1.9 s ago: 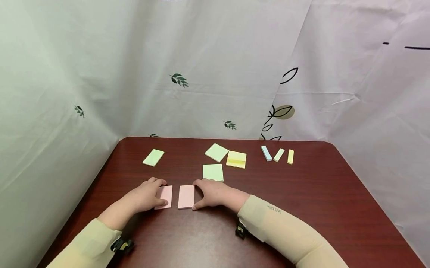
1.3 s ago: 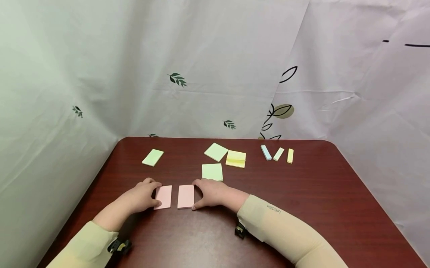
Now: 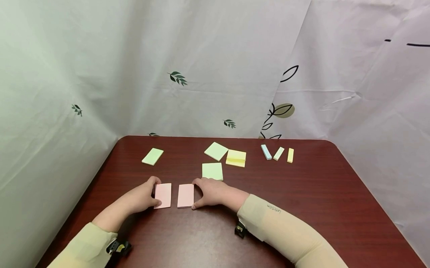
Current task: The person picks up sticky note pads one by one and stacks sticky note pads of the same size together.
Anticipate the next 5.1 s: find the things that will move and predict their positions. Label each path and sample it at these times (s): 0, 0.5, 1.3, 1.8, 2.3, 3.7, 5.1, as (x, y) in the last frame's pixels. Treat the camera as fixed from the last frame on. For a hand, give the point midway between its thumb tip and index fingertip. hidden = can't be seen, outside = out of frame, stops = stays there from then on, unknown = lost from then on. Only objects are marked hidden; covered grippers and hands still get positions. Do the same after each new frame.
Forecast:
pink rectangular sticky note pad: (163, 196) (163, 196) (163, 192) (174, 193) (178, 195) (183, 195) (185, 195)
left hand: (155, 196) (155, 196) (155, 188) (167, 189) (170, 193) (174, 193) (177, 194)

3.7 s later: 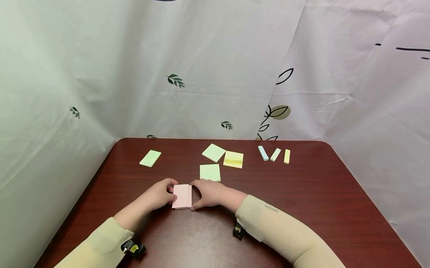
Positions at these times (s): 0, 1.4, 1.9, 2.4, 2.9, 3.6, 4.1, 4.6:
left hand: (172, 195) (175, 195) (176, 195) (176, 194) (175, 194) (166, 174) (148, 158) (141, 156)

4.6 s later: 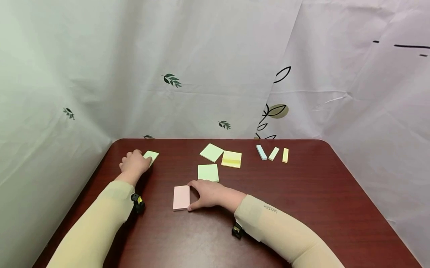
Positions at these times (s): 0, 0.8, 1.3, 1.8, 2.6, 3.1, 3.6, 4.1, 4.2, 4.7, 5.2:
green rectangular sticky note pad: (148, 159) (148, 161) (148, 160) (150, 167) (154, 178) (156, 190) (158, 194) stops

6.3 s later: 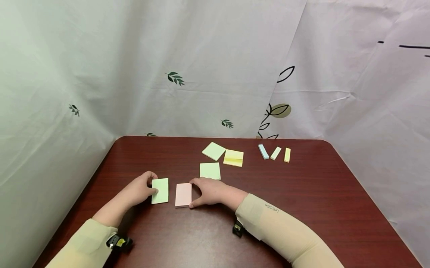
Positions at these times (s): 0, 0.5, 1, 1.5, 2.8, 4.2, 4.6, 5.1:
green rectangular sticky note pad: (160, 191) (160, 188) (169, 189) (176, 191) (179, 193) (183, 194) stops
left hand: (151, 187) (152, 184) (162, 183) (169, 187) (170, 189) (175, 189) stops

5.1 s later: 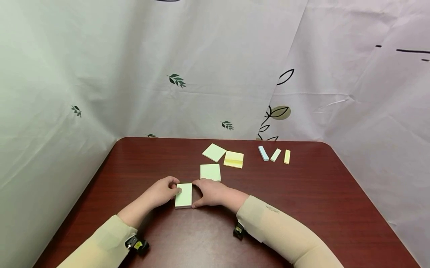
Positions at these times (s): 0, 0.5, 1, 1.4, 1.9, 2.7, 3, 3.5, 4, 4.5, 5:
green square sticky note pad: (210, 173) (210, 173) (210, 173) (210, 173) (210, 173) (210, 173) (211, 174) (212, 175) (213, 181) (215, 193) (215, 194)
right hand: (188, 196) (203, 193) (227, 185) (233, 185) (226, 179) (211, 169) (211, 169) (215, 171) (216, 176) (218, 187) (219, 189)

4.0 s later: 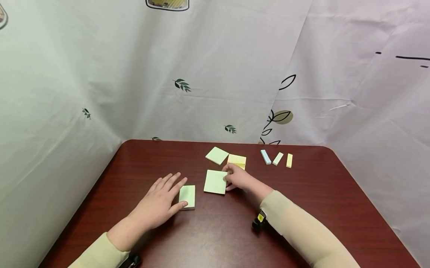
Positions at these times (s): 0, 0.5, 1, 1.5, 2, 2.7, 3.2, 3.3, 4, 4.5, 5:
green square sticky note pad: (216, 182) (218, 194) stops
right hand: (219, 177) (221, 189) (222, 191) (222, 191) (222, 190) (226, 187) (242, 183) (245, 182) (246, 178) (244, 164) (242, 158)

